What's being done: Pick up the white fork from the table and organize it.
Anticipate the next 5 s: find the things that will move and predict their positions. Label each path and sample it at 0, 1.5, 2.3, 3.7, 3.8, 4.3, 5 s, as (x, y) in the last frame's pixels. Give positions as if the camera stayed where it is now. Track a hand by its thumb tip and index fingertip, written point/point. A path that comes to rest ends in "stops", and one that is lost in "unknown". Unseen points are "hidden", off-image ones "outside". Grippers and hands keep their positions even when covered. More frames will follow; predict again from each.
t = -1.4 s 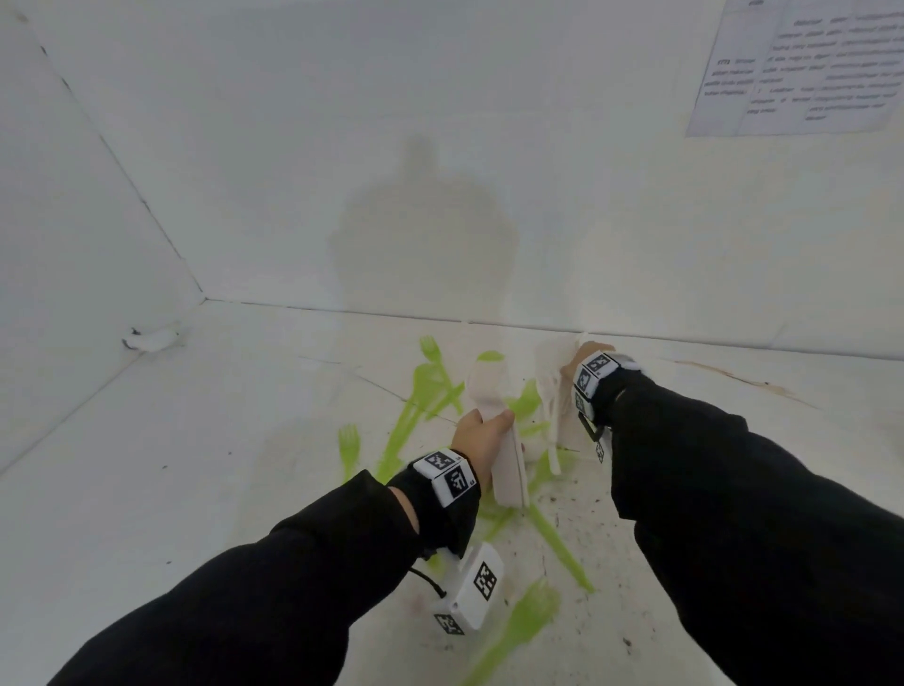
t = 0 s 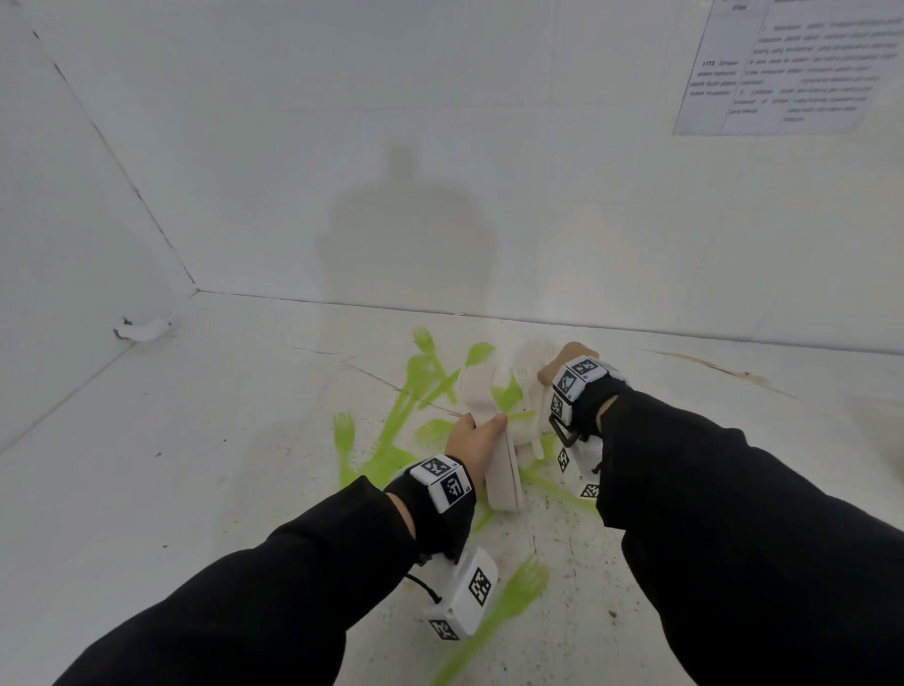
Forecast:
bunch of white plastic forks: (496, 450) (525, 456) (574, 501) (553, 631) (574, 636) outside outside
left hand: (500, 415)/(500, 417) (524, 425)/(531, 429) (571, 457)/(565, 453) (536, 593)/(556, 569) (561, 597)/(572, 573) (762, 611)/(782, 591) outside
right hand: (548, 377)/(557, 372) (528, 438)/(543, 435) (576, 465)/(558, 477) (544, 614)/(540, 568) (563, 628)/(563, 567) (762, 676)/(771, 589) outside

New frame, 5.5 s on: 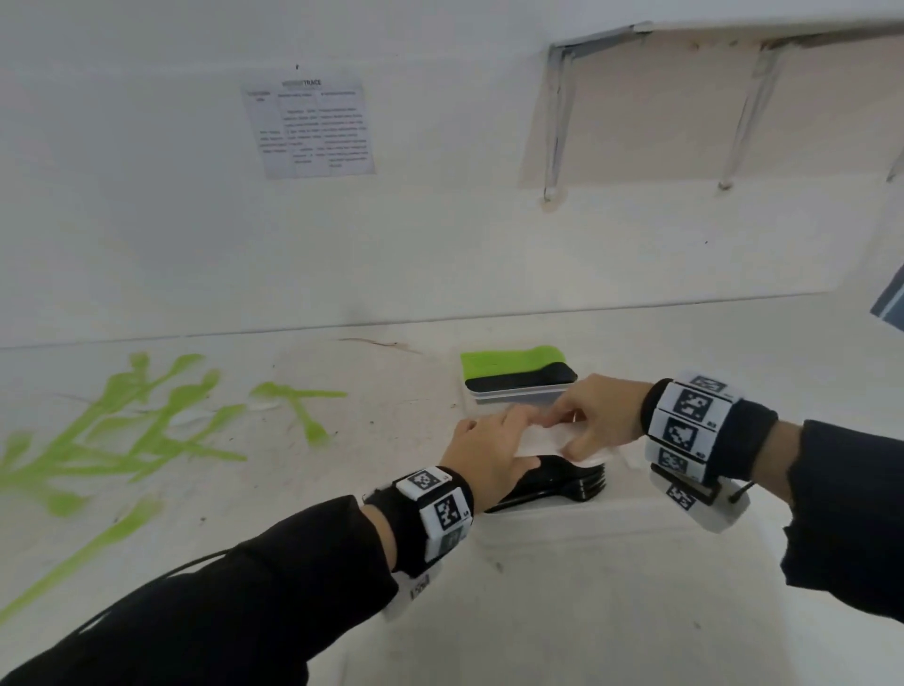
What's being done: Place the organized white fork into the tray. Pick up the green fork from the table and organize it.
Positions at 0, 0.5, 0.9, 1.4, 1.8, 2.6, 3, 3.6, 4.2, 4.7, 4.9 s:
bunch of white plastic forks: (548, 438) (543, 447) (548, 483) (541, 496) (540, 510) (540, 512) (520, 509) hidden hidden hidden hidden
left hand: (537, 450)/(541, 407) (506, 417)/(490, 392) (487, 422)/(478, 407) (487, 421)/(476, 405) (493, 426)/(476, 409) (518, 459)/(463, 422) (547, 528)/(455, 422) (328, 456)/(312, 401) (127, 483)/(127, 436) (137, 466)/(153, 439) (156, 443)/(166, 415)
right hand: (559, 451)/(535, 424) (584, 451)/(554, 424) (602, 485)/(569, 473) (581, 499)/(554, 473) (569, 495)/(552, 469) (585, 480)/(593, 451) (574, 476)/(578, 452) (376, 366)/(373, 369) (214, 427)/(203, 411) (199, 439)/(209, 423) (204, 416)/(207, 421)

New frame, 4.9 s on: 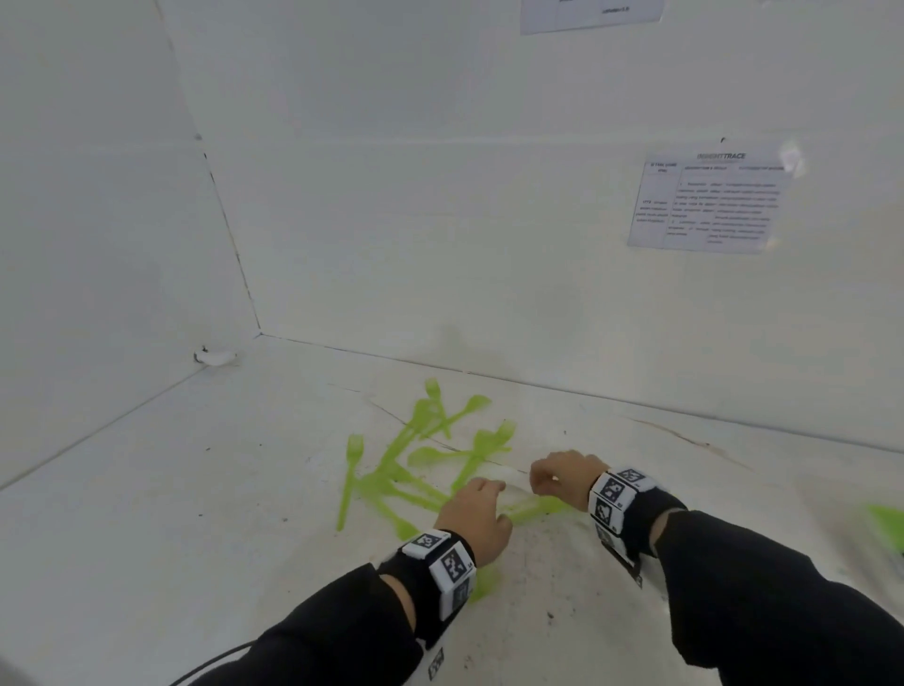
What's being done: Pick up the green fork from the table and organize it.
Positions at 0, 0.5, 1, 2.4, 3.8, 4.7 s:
bunch of green plastic forks: hidden hidden (493, 461) (438, 482) (430, 504) (435, 503)
left hand: (506, 506)/(503, 472) (493, 521)/(494, 488) (479, 476)/(444, 432) (436, 468)/(447, 467) (424, 474)/(429, 477) (438, 475)/(444, 478)
right hand: (535, 484)/(532, 487) (528, 548)/(517, 518) (501, 474)/(507, 466) (447, 475)/(433, 463) (431, 484)/(439, 477) (438, 487)/(435, 488)

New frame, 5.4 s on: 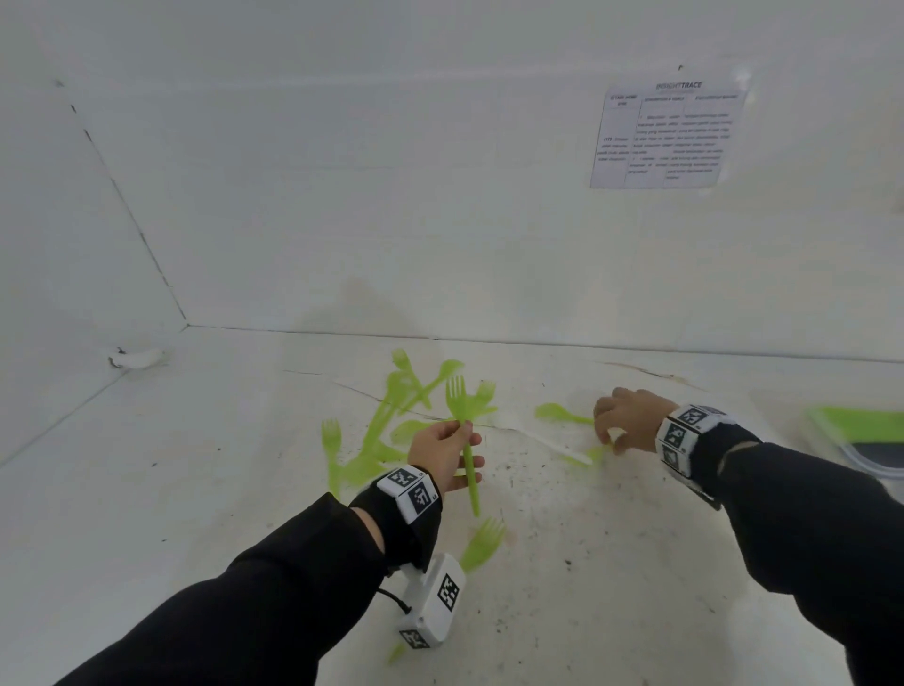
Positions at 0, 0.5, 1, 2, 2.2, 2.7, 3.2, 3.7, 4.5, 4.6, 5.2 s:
bunch of green plastic forks: (465, 446) (473, 449) (484, 466) (373, 458) (368, 459) (364, 466) (319, 446) (326, 458) (321, 430) stops
second bunch of green plastic forks: hidden hidden hidden hidden hidden hidden hidden hidden (477, 416) (483, 415) (432, 399)
green plastic fork: (466, 563) (466, 563) (466, 563) (466, 563) (466, 563) (466, 563) (465, 595) hidden hidden hidden hidden
green plastic fork: (582, 419) (585, 415) (559, 412) hidden hidden hidden hidden hidden hidden hidden hidden
green plastic fork: (596, 416) (591, 389) (574, 394) hidden hidden hidden hidden hidden hidden hidden hidden
left hand: (471, 422)/(477, 429) (481, 431)/(482, 435) (488, 443)/(488, 446) (375, 447)/(380, 444) (367, 447)/(370, 442) (371, 445)/(376, 446) (328, 446)/(339, 458) (331, 466)/(320, 469) (328, 435)/(333, 442) (333, 432)/(342, 443) (339, 436)/(344, 447)
right hand: (609, 443)/(600, 438) (588, 412)/(592, 397) (561, 413)/(554, 409) (387, 439)/(383, 430) (378, 440)/(376, 427) (369, 450)/(370, 447) (446, 547)/(487, 532) (404, 471)/(428, 445) (461, 435)/(453, 431) (462, 430)/(449, 427) (415, 384)/(416, 392)

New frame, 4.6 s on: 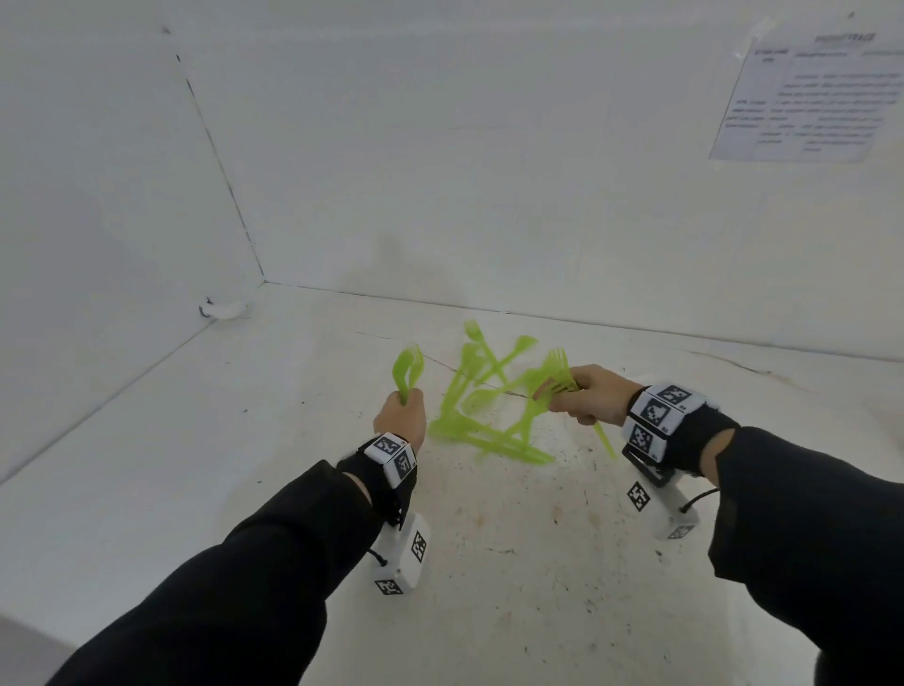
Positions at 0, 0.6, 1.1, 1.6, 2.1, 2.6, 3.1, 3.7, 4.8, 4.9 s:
bunch of green plastic forks: (405, 392) (410, 394) (400, 375) (450, 372) (453, 363) (479, 389) (494, 409) (497, 427) (510, 443) (512, 448)
second bunch of green plastic forks: (575, 395) (520, 373) (498, 386) (504, 377) (553, 338) (520, 365) (527, 371) (539, 397) stops
left hand: (416, 397)/(424, 408) (421, 401)/(425, 412) (408, 382)/(412, 396) (458, 373)/(452, 383) (460, 371)/(454, 374) (486, 373)/(502, 381) (496, 390)/(521, 403) (500, 407)/(518, 412) (507, 418)/(534, 427) (511, 418)/(538, 429)
right hand: (550, 407)/(538, 404) (502, 357)/(504, 365) (494, 402)/(512, 414) (516, 397)/(510, 366) (549, 345)/(554, 353) (495, 361)/(498, 371) (493, 378)/(504, 373) (516, 395)/(509, 386) (510, 407)/(518, 398) (514, 409)/(525, 400)

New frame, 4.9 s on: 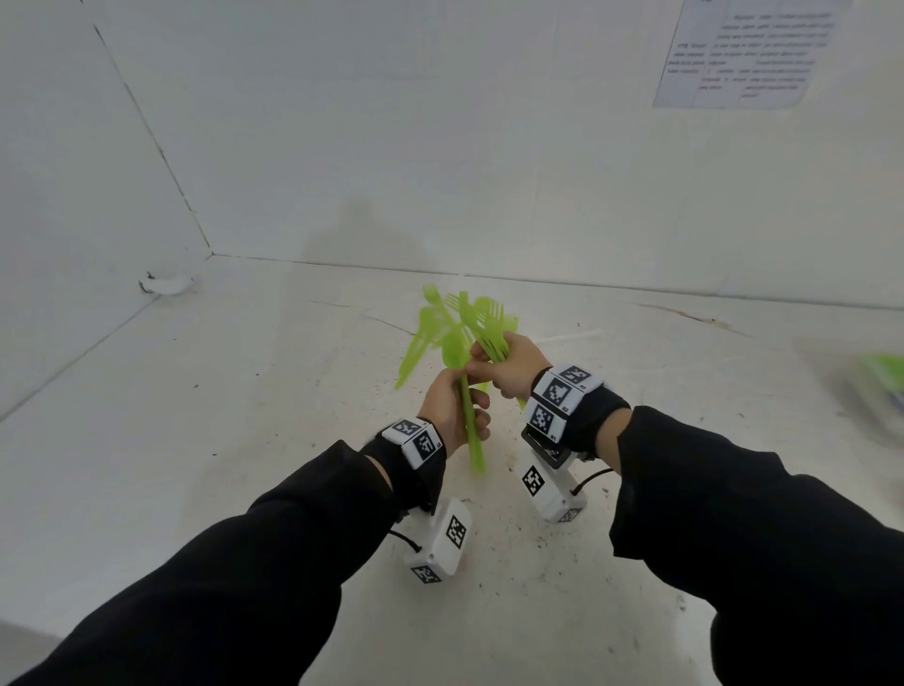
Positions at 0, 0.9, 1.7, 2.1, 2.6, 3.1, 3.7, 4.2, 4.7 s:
second bunch of green plastic forks: (496, 348) (490, 363) (489, 342) (500, 347) (514, 381) (508, 391) (496, 404) (494, 385) (496, 384)
left hand: (464, 375)/(491, 383) (458, 377)/(484, 391) (461, 371)/(484, 394) (473, 376)/(496, 392) (459, 371)/(476, 378) (458, 365)/(475, 378) (466, 375)/(475, 380) (461, 374)/(473, 378) (468, 388)/(474, 388)
right hand: (467, 366)/(476, 356) (468, 374)/(469, 370) (455, 339)/(468, 335) (471, 357)/(483, 351) (487, 380)/(485, 365) (482, 398)/(478, 394) (465, 389)/(469, 385) (470, 384)/(469, 393) (479, 378)/(467, 366)

